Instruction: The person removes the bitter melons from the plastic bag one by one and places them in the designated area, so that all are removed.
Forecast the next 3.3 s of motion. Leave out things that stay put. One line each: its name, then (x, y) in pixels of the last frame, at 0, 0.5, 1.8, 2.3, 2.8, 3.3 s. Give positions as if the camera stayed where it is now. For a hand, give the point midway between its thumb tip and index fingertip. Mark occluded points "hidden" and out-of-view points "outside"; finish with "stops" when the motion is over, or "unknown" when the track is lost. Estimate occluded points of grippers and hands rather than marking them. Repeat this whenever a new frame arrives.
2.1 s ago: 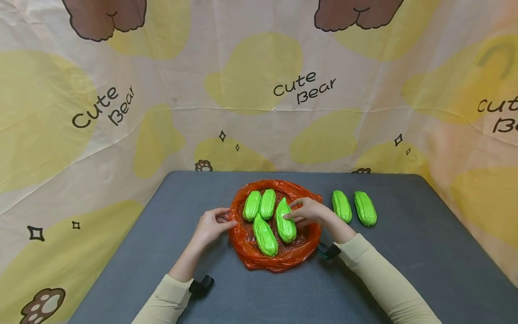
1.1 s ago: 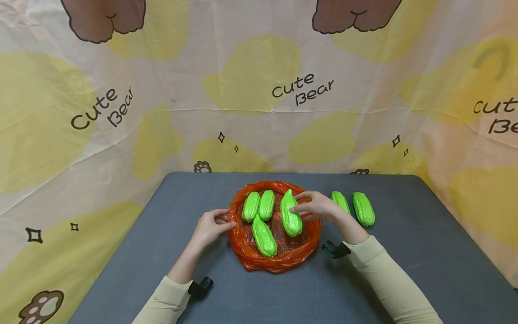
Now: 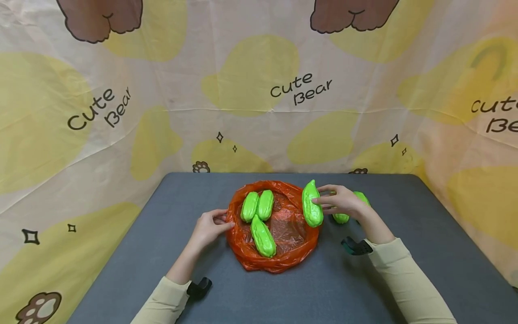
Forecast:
green bitter melon: (312, 204) (322, 202) (352, 199) (363, 201) (374, 200) (383, 202)
right hand: (312, 196) (322, 193) (353, 191) (364, 190) (376, 191) (384, 194)

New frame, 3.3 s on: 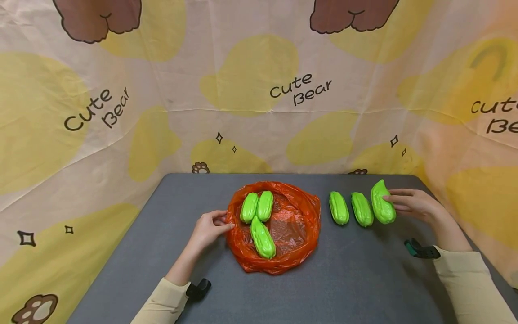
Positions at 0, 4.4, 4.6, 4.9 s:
right hand: (384, 195) (391, 203) (390, 203) unknown

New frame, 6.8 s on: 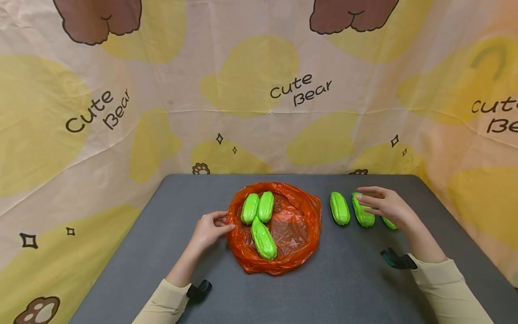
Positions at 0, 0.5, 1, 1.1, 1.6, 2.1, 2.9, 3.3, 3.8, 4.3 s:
right hand: (355, 193) (336, 194) (317, 196) (313, 197) (296, 203) (284, 210) (268, 221) (265, 228) (262, 234) (260, 237)

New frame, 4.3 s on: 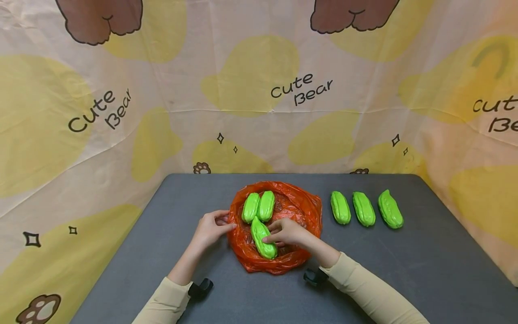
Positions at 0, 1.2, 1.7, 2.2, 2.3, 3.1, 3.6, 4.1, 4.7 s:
green bitter melon: (263, 238) (262, 239) (269, 232) (275, 226) (276, 225) (288, 219) (294, 218) (302, 219) (315, 222)
right hand: (261, 236) (261, 236) (267, 228) (274, 221) (275, 220) (288, 216) (294, 216) (302, 216) (315, 219)

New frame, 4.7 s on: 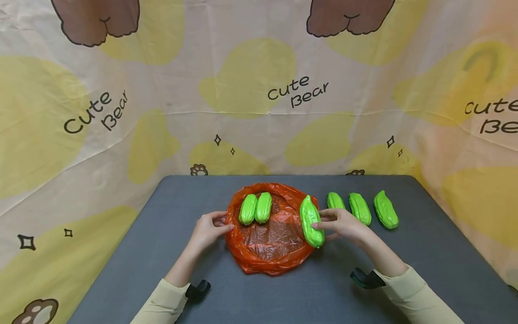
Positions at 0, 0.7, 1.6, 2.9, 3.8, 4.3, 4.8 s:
green bitter melon: (312, 222) (324, 229) (336, 239) (346, 246) (346, 245) (346, 249) (346, 249)
right hand: (312, 220) (324, 226) (338, 237) (348, 243) (349, 242) (355, 234) (354, 214)

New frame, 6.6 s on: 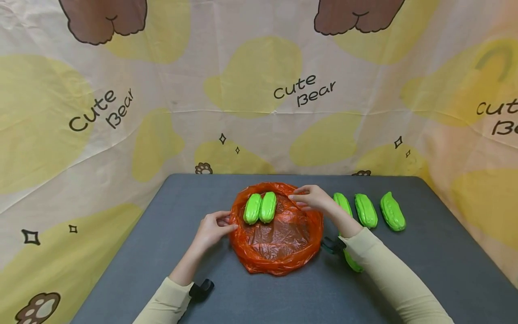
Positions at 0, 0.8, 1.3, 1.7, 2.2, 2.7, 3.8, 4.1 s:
right hand: (289, 195) (275, 200) (271, 201) (269, 201) (268, 203) stops

